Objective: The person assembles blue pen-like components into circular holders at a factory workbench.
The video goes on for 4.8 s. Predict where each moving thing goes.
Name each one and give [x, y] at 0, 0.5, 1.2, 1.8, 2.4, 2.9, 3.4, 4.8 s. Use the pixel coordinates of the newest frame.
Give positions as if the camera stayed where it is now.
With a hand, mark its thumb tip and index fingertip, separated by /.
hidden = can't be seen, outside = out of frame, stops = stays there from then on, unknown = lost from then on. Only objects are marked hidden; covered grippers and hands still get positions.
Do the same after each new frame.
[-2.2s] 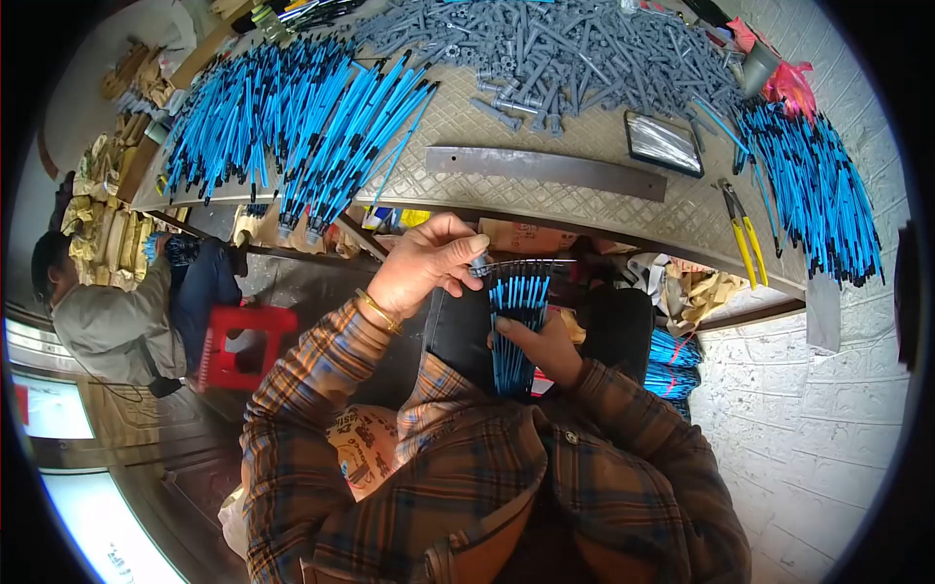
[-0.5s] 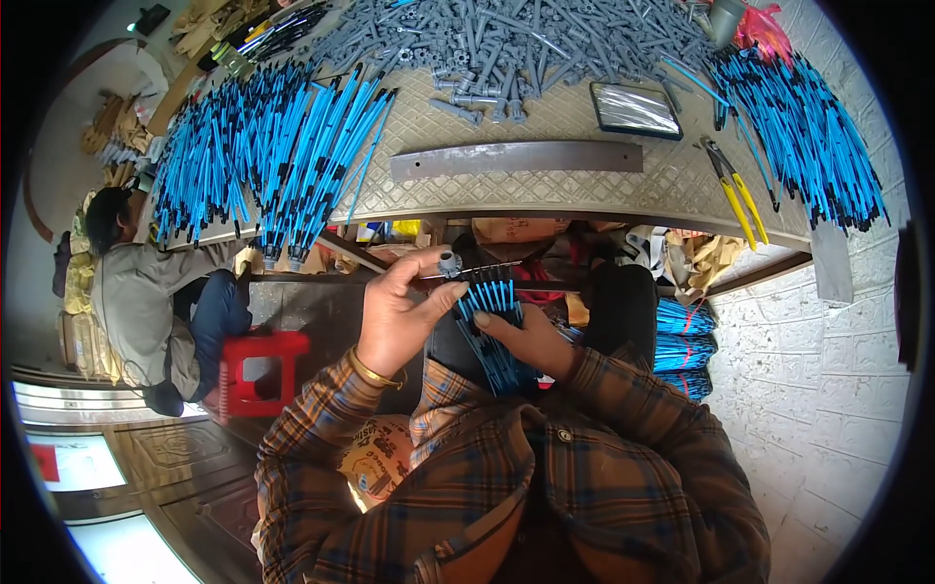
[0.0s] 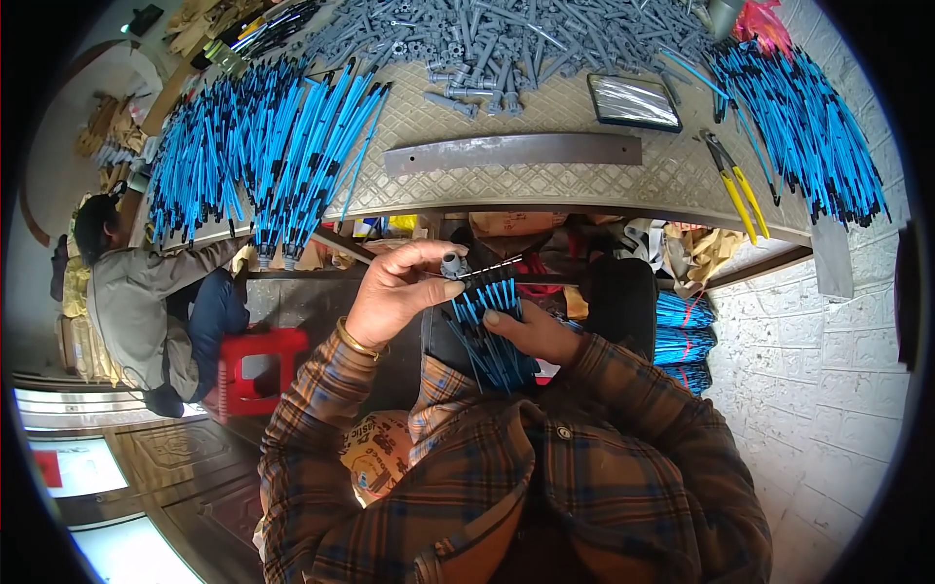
bundle of blue umbrella ribs: [494, 328] [493, 332] [497, 333] [511, 329] [515, 328] [531, 325] [525, 319] [518, 329]
gray plastic circular holder: [453, 266] [458, 277] [464, 263] [473, 270] [477, 265] [495, 269] [487, 263] [465, 262]
left hand: [455, 290]/[459, 252] [457, 300]/[463, 268] [472, 286]/[462, 254] [478, 294]/[483, 258] [491, 295]/[494, 264] [504, 298]/[515, 267] [493, 284]/[501, 249] [481, 262]/[498, 258]
right hand: [483, 317]/[474, 322] [483, 329]/[477, 334] [486, 321]/[489, 323] [510, 315]/[482, 312] [511, 326]/[504, 308] [532, 310]/[525, 308] [517, 309]/[526, 309] [515, 308]/[514, 293]

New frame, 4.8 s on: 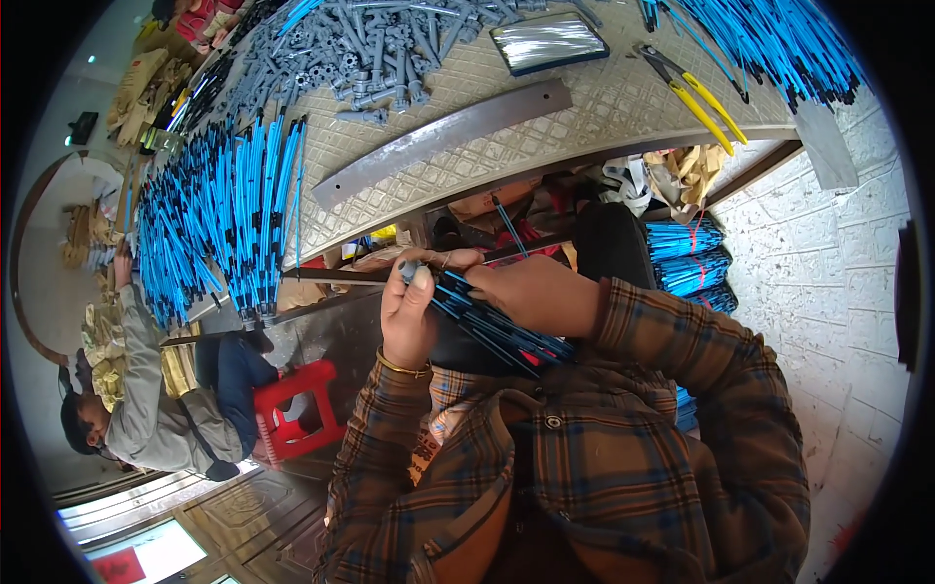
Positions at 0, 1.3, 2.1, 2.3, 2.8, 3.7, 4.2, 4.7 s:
bundle of blue umbrella ribs: [489, 321] [475, 332] [501, 326] [499, 319] [510, 330] [508, 327] [521, 330] [514, 315]
gray plastic circular holder: [412, 273] [424, 307] [465, 301] [460, 290] [489, 284] [477, 310] [498, 322] [491, 307]
yellow-handled pliers: [687, 91] [687, 91] [687, 91] [687, 91] [686, 96] [555, 241] [557, 253] [568, 250]
left hand: [426, 269]/[447, 257] [458, 290]/[441, 290] [500, 298]/[478, 291] [495, 285]/[476, 282] [513, 278]/[498, 275] [514, 313]/[501, 278] [525, 333]/[523, 306] [525, 317]/[513, 299]
right hand: [484, 300]/[480, 284] [510, 284]/[504, 266] [492, 296]/[494, 287] [492, 289]/[493, 276] [701, 114]/[713, 106] [594, 223]/[572, 212] [591, 214]/[569, 210] [614, 238]/[589, 235]

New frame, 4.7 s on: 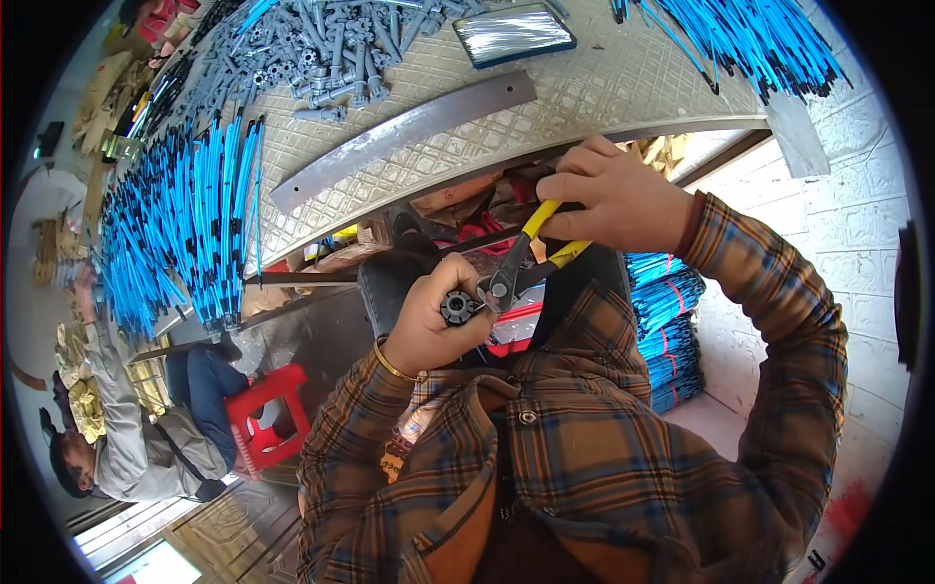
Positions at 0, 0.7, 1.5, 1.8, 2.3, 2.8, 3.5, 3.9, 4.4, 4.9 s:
bundle of blue umbrella ribs: [482, 314] [484, 312] [478, 309] [468, 313] [463, 307] [473, 304] [473, 307] stops
gray plastic circular holder: [457, 307] [456, 305] [448, 309] [434, 308] [434, 298] [446, 298] [440, 308] [445, 310] [447, 311] [442, 319]
yellow-handled pliers: [535, 245] [549, 279] [547, 317] [533, 306] [527, 285] [541, 315] [534, 318] [537, 321] [535, 310] [528, 323]
left hand: [493, 315]/[480, 297] [487, 317]/[468, 297] [494, 345]/[476, 295] [489, 339]/[471, 290] [489, 333]/[470, 281] [491, 333]/[476, 281] [488, 347]/[478, 293] [490, 347]/[484, 290] [494, 341]/[494, 297] [487, 345]/[491, 308]
right hand: [581, 231]/[555, 229] [595, 304]/[572, 285] [591, 362]/[553, 309] [577, 338]/[541, 294] [580, 336]/[544, 286] [586, 342]/[550, 316] [584, 348]/[551, 336] [573, 334]/[563, 339] [576, 317]/[574, 332] [557, 333]/[551, 343]

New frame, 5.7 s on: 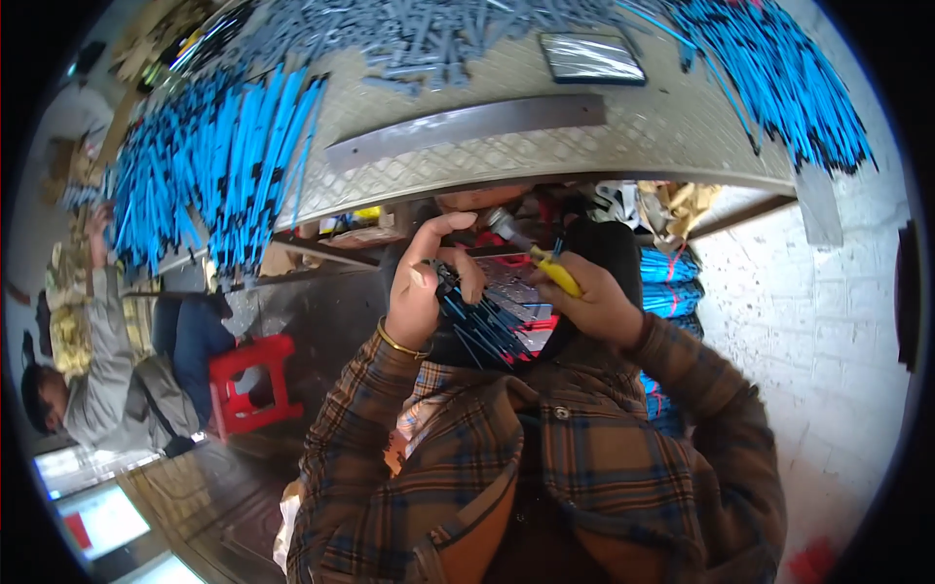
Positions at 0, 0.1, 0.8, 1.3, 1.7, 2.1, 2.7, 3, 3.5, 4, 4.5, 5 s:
bundle of blue umbrella ribs: [479, 318] [467, 322] [464, 306] [478, 306] [474, 309] [478, 311] [475, 304] [476, 313] [481, 305] [501, 306] [509, 322] [510, 315]
gray plastic circular holder: [434, 272] [413, 280] [408, 276] [442, 281] [436, 284] [442, 291] [440, 276] [455, 276] [458, 278] [502, 264] [512, 288] [513, 277]
yellow-handled pliers: [541, 260] [508, 274] [522, 282] [539, 296] [532, 305] [543, 311] [524, 304] [540, 304] [545, 299] [586, 285] [594, 333] [589, 313]
left hand: [439, 272]/[473, 225] [402, 281]/[465, 230] [472, 293]/[457, 273] [486, 300]/[478, 280] [481, 310]/[475, 287] [483, 320]/[480, 294] [487, 312]/[475, 283] [491, 306]/[481, 283] [499, 303]/[493, 277] [534, 308]/[536, 270] [538, 310]/[542, 272] [535, 326]/[542, 288]
right hand: [536, 310]/[532, 280] [509, 307]/[506, 280] [535, 317]/[519, 294] [570, 329]/[547, 297] [552, 333]/[536, 318] [561, 343]/[547, 324] [539, 338]/[529, 310] [556, 337]/[544, 316] [561, 328]/[551, 325] [604, 317]/[584, 269] [606, 343]/[587, 323] [600, 350]/[577, 311]

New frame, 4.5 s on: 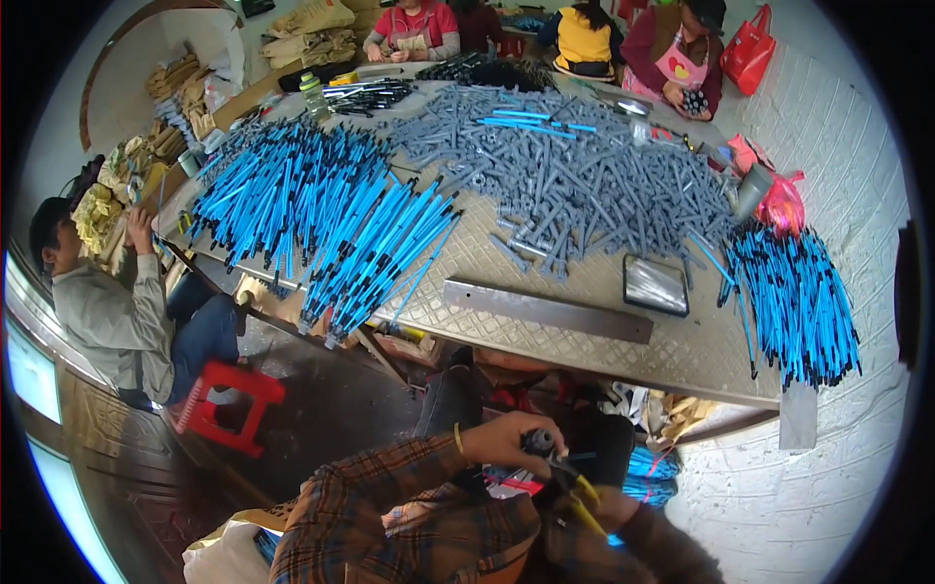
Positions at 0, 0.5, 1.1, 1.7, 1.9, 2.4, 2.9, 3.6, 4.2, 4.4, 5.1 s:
bundle of blue umbrella ribs: [526, 464] [528, 460] [522, 458] [532, 445] [535, 446] [532, 445] [532, 445] [529, 448] stops
gray plastic circular holder: [538, 441] [541, 433] [533, 426] [520, 422] [522, 426] [519, 419] [518, 425] [512, 433] [509, 429] stops
yellow-handled pliers: [580, 493] [584, 476] [592, 457] [577, 468] [559, 488] [578, 466] [573, 474] [578, 471] [574, 470] [578, 458] [585, 462]
left hand: [551, 462]/[564, 436] [543, 473]/[559, 447] [543, 470]/[558, 438] [532, 466]/[542, 434] [531, 473]/[545, 441] [528, 464]/[543, 430] [531, 474]/[551, 440] [528, 478]/[548, 448] [527, 467]/[536, 447] [529, 456]/[533, 437] [533, 458]/[534, 440]
right hand: [589, 503]/[575, 486] [584, 505]/[574, 473] [593, 489]/[596, 440] [579, 510]/[563, 492] [571, 507]/[546, 506] [577, 496]/[573, 471] [578, 496]/[573, 505] [587, 488]/[577, 495] [572, 490]/[563, 485] [577, 480]/[570, 470] [581, 487]/[574, 471]

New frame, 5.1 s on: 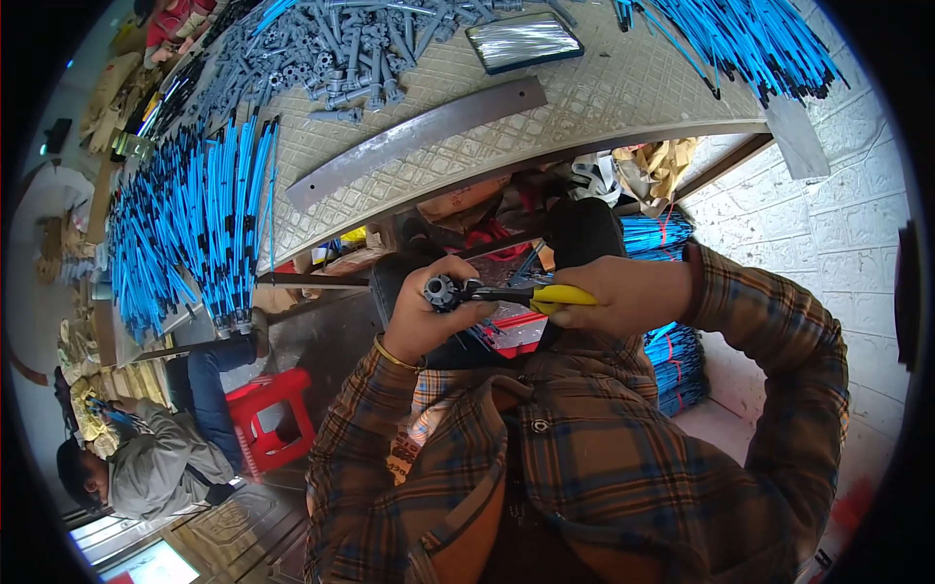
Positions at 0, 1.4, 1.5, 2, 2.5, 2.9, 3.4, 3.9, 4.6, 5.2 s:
bundle of blue umbrella ribs: [473, 310] [486, 320] [505, 321] [465, 306] [421, 289] [439, 333] [456, 385] [448, 369] [452, 352] [473, 384]
gray plastic circular holder: [440, 291] [457, 287] [492, 292] hidden hidden hidden hidden hidden hidden hidden
yellow-handled pliers: [538, 296] [622, 176] [663, 120] [667, 90] stops
left hand: [490, 312]/[478, 291] [500, 305]/[500, 283] [525, 309]/[529, 288] [608, 347]/[615, 327] [242, 274]/[260, 247] [347, 281]/[380, 263] [414, 379]/[433, 375] [430, 370]/[440, 359] [425, 337]/[434, 332] [454, 378]/[464, 364]
right hand: [556, 326]/[546, 304] [642, 218]/[651, 192] [681, 165]/[689, 143] [695, 166]/[698, 139] [494, 292]/[457, 220] [454, 348]/[414, 301] [493, 392]/[455, 363] [489, 407]/[434, 359] [482, 361]/[440, 317] [488, 402]/[462, 375]

